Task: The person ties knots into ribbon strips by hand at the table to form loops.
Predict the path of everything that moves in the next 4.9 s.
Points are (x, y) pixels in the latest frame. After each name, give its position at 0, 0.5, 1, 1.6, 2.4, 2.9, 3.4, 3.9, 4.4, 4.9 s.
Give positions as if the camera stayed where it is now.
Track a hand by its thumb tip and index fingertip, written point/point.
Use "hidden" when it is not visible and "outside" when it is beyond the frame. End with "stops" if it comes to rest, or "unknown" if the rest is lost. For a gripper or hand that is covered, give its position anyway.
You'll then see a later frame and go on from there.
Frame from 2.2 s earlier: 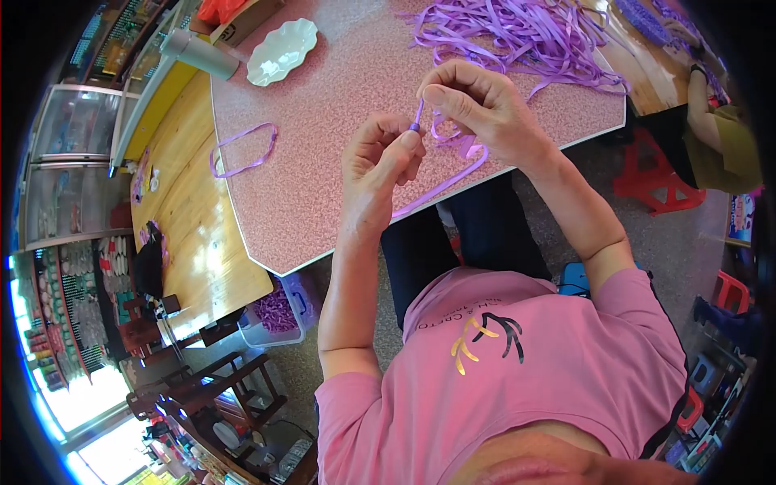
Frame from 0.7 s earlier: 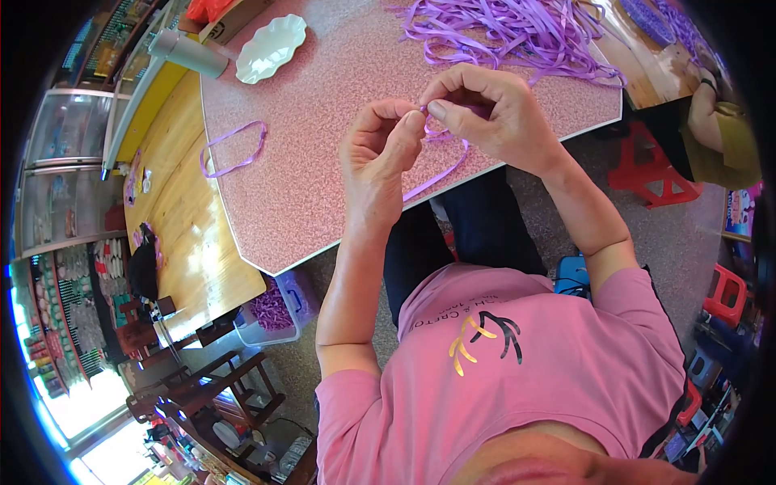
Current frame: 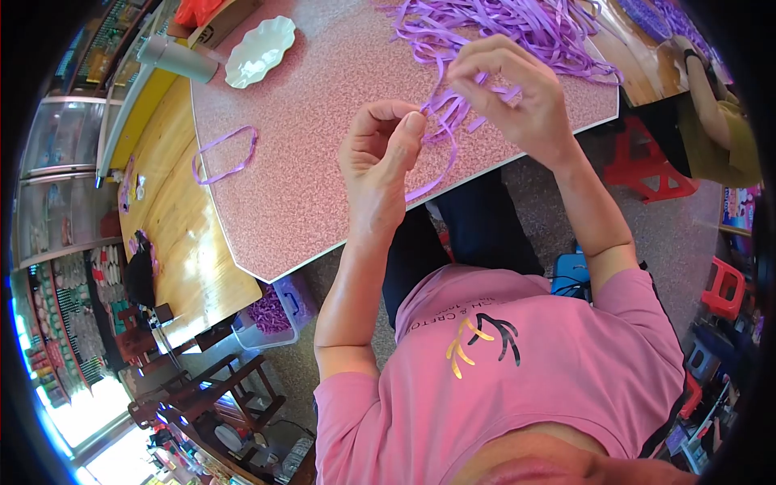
purple ribbon strip: (443, 124) (444, 116) (436, 116) (444, 131) (437, 119) (437, 130) (438, 127) (431, 124) (421, 125) (422, 127)
left hand: (417, 120)/(412, 112) (438, 123)/(429, 114) (431, 122)/(409, 112) (433, 125)/(431, 114) (437, 124)/(426, 118) (426, 119)/(418, 105) (423, 118)/(420, 111) (429, 127)/(415, 124) (422, 124)/(406, 122) (419, 129)/(403, 126)
right hand: (463, 88)/(454, 67) (457, 118)/(454, 105) (459, 114)/(459, 107) (455, 113)/(448, 106) (452, 120)/(440, 107) (450, 112)/(434, 105) (446, 116)/(434, 109) (443, 119)/(434, 112) (437, 121)/(426, 114) (435, 122)/(423, 117)

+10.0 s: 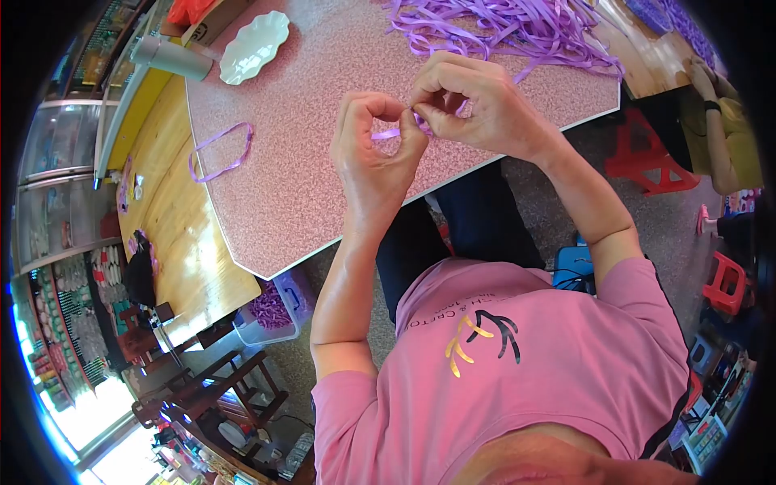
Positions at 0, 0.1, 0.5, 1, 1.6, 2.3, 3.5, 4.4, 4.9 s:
purple ribbon strip: (415, 120) (419, 121) (416, 122) (418, 117) (418, 120) (418, 121) (417, 120) (419, 109) (424, 103)
left hand: (407, 114)/(393, 110) (410, 117)/(397, 111) (412, 120)/(402, 113) (418, 114)/(404, 109) (418, 113)/(411, 105) (414, 117)/(402, 112) (411, 118)/(397, 115) (411, 75)/(403, 66) (419, 70)/(417, 67)
right hand: (429, 113)/(425, 101) (433, 113)/(428, 103) (431, 112)/(423, 103) (432, 111)/(429, 103) (432, 105)/(421, 113) (432, 107)/(423, 107) (431, 114)/(432, 107) (431, 76)/(432, 59) (438, 70)/(439, 59)

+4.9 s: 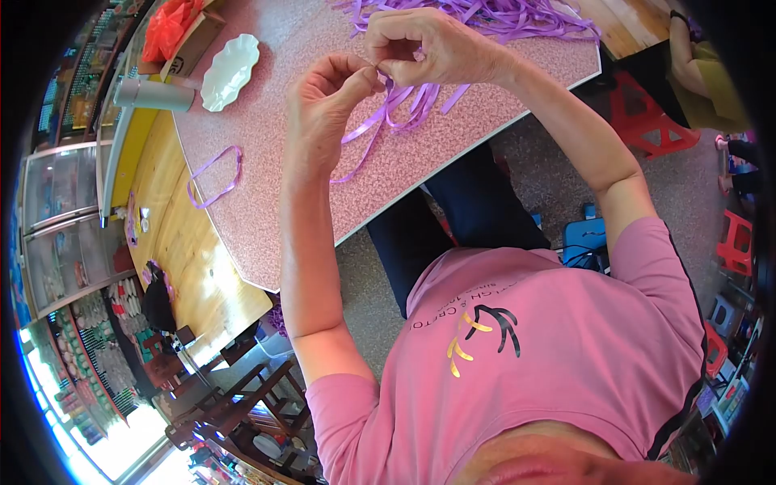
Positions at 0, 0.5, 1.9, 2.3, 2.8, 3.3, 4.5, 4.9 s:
purple ribbon strip: (386, 103) (378, 87) (383, 106) (389, 118) (387, 110) (390, 111) (431, 64) (506, 37)
left hand: (374, 72)/(373, 69) (366, 60)/(363, 56) (376, 99)/(360, 93) (373, 100)/(360, 91) (379, 103)/(367, 100) (379, 106)/(372, 95) (409, 90)/(396, 76) (437, 98)/(432, 90)
right hand: (393, 68)/(391, 56) (388, 52)/(381, 42) (396, 85)/(388, 80) (391, 92)/(390, 87) (400, 90)/(390, 84) (401, 90)/(394, 84) (463, 13)/(456, 12) (551, 2)/(545, 1)

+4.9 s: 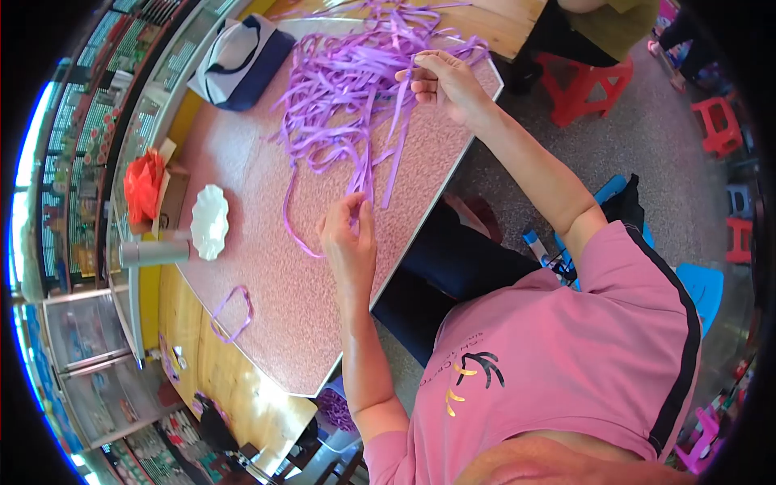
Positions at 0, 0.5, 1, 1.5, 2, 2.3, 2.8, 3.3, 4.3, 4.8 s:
purple ribbon strip: (398, 119) (424, 105) (432, 97) (458, 84) (406, 121) (349, 201) (318, 243) (314, 252) (320, 257) (322, 260)
left hand: (367, 205)/(362, 198) (403, 185)/(396, 174) (417, 180)/(409, 166) (420, 181)/(410, 165) (393, 180)/(384, 168) (324, 197)/(315, 187) (304, 240)/(301, 240) (308, 248)/(298, 245) (310, 254)/(296, 261) (312, 256)/(300, 266)
right hand: (420, 56)/(415, 58) (460, 22)/(454, 26) (472, 23)/(470, 18) (493, 15)/(493, 13) (433, 44)/(421, 37) (350, 157)/(332, 157) (314, 231)/(302, 226) (309, 243)/(300, 241) (314, 249)/(309, 242) (313, 246)/(309, 243)

